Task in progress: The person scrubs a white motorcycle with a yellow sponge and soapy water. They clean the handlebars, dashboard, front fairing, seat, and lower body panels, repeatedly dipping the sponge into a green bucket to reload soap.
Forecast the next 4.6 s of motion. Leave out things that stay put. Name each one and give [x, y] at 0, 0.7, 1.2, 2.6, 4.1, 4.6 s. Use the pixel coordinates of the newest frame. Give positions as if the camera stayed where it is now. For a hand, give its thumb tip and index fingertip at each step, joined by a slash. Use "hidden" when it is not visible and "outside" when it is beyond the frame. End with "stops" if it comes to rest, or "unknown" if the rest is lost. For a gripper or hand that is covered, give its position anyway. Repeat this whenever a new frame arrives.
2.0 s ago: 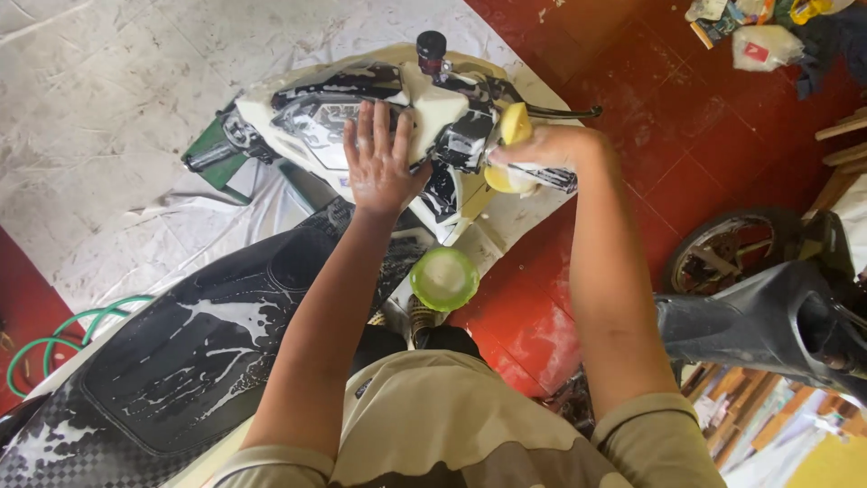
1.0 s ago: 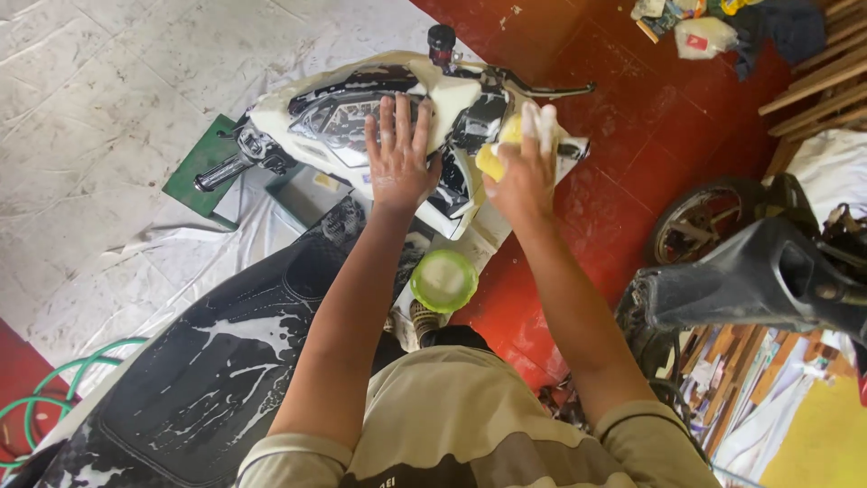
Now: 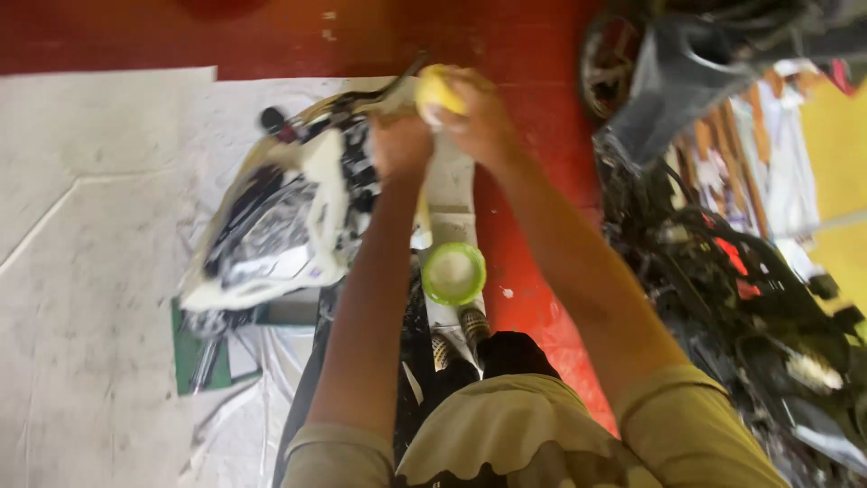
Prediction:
yellow sponge: [438, 92] [494, 174] [513, 200] [497, 152] [338, 182] [331, 162]
motorcycle handlebar with white dashboard cowl: [275, 224] [283, 201] [296, 194] [305, 209] [286, 213] [294, 220]
left hand: [411, 119]/[406, 113] [454, 180]/[453, 182] [498, 201]/[484, 191] [391, 199]/[363, 178] [273, 184]/[282, 190] [276, 193]/[278, 186]
right hand: [442, 109]/[445, 84] [480, 181]/[497, 176] [507, 211]/[517, 208] [476, 174]/[492, 143] [330, 194]/[319, 173] [337, 180]/[339, 161]

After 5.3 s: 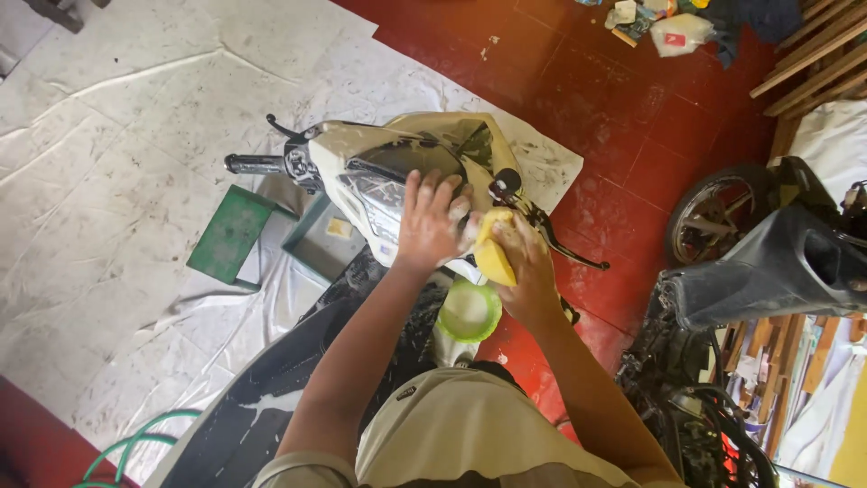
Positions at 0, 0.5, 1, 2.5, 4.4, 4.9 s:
yellow sponge: [494, 247] [520, 283] [522, 258] [562, 188] hidden hidden
motorcycle handlebar with white dashboard cowl: [402, 192] [403, 204] [409, 187] [424, 210] hidden hidden
left hand: [479, 210]/[468, 187] [471, 215]/[466, 189] [457, 292]/[439, 249] [488, 383]/[476, 362] [459, 355]/[447, 339] [443, 309]/[441, 295]
right hand: [487, 270]/[493, 231] [520, 304]/[526, 272] [525, 279]/[533, 250] [564, 192]/[577, 171] unknown

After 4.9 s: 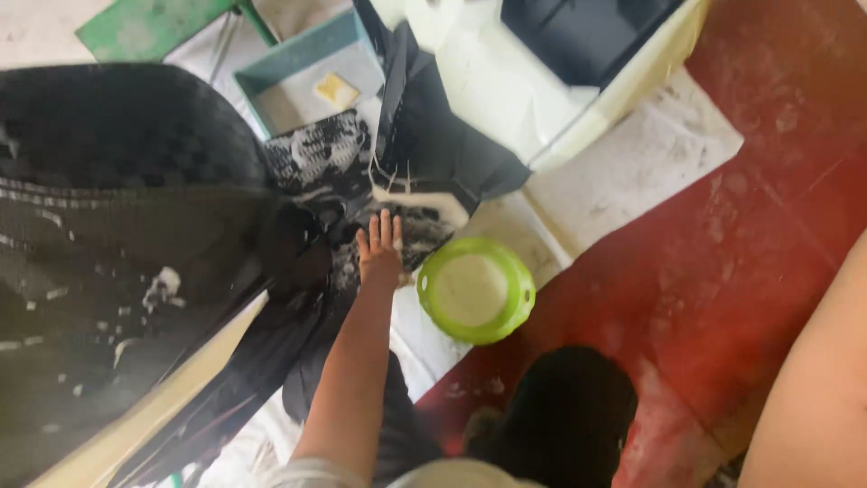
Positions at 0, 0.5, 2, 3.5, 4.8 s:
yellow sponge: hidden [786, 175] [470, 287] hidden hidden
left hand: [391, 241]/[396, 215] [422, 291]/[397, 236] [419, 270]/[403, 219] outside outside

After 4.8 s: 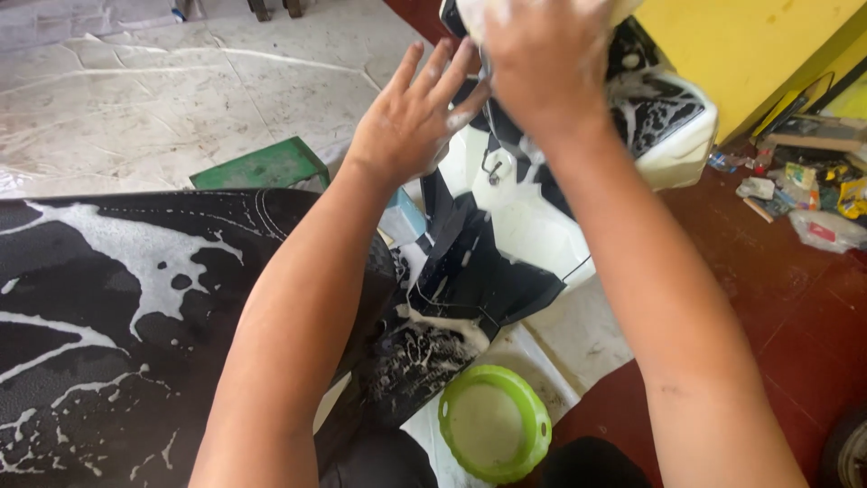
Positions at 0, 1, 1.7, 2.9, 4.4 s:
yellow sponge: hidden hidden [590, 108] [549, 145] [648, 213]
left hand: [433, 115]/[491, 75] [435, 122]/[501, 92] [438, 127]/[505, 80] [449, 144]/[494, 62] [491, 193]/[505, 166]

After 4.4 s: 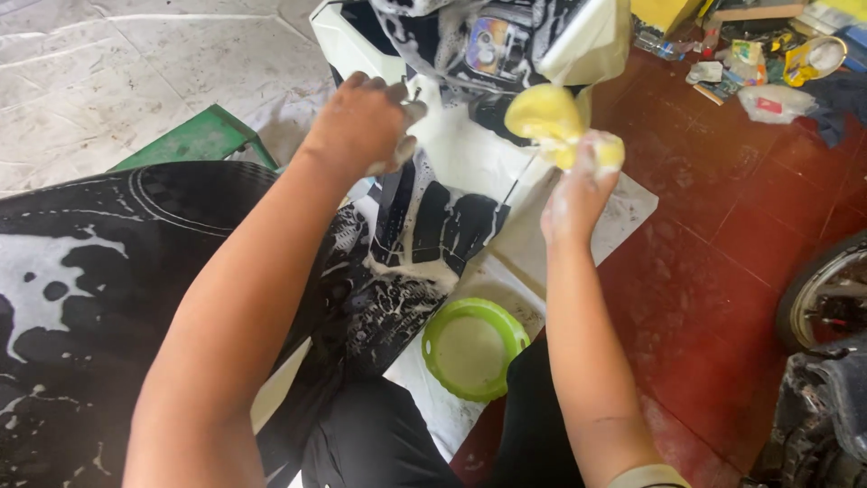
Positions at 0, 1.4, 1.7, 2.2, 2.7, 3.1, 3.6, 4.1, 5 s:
yellow sponge: [555, 122] [550, 118] [575, 97] [526, 103] [534, 104] [556, 101] [497, 100] [479, 51] [556, 111]
left hand: [407, 137]/[414, 107] [501, 144]/[497, 152] [497, 150]/[497, 155] [500, 148]/[501, 148] [507, 158]/[503, 136] [509, 147]/[506, 146] [503, 152]/[503, 127] [504, 146]/[498, 119] [500, 139]/[498, 133]
right hand: [586, 140]/[592, 127] [563, 128]/[569, 127] [591, 92]/[580, 83] [558, 89]/[558, 85] [558, 97]/[547, 80] [575, 90]/[573, 84] [480, 137]/[503, 98] [465, 108]/[475, 80] [540, 140]/[558, 106]

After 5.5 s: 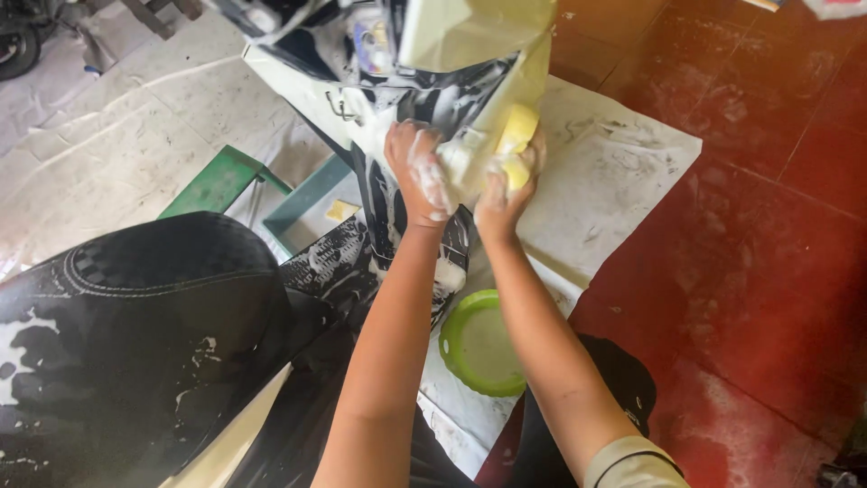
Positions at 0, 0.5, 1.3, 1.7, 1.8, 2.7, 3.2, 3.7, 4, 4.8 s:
yellow sponge: [515, 144] [506, 196] [510, 173] [493, 199] [490, 213] [531, 374] [537, 363] [477, 320] [397, 281] [419, 304]
left hand: [438, 148]/[448, 141] [446, 158]/[462, 139] [442, 147]/[441, 151] [414, 171]/[419, 170] [412, 182]/[421, 174] [524, 351]/[522, 344] [507, 326]/[508, 326] [416, 299]/[412, 283] [406, 330]/[368, 309] [416, 332]/[381, 309]
right hand: [491, 166]/[523, 142] [484, 208]/[493, 201] [496, 168]/[507, 159] [478, 194]/[485, 184] [477, 208]/[484, 201] [526, 407]/[525, 378] [538, 383]/[528, 364] [474, 339]/[484, 315] [381, 284]/[388, 261] [426, 329]/[416, 323]

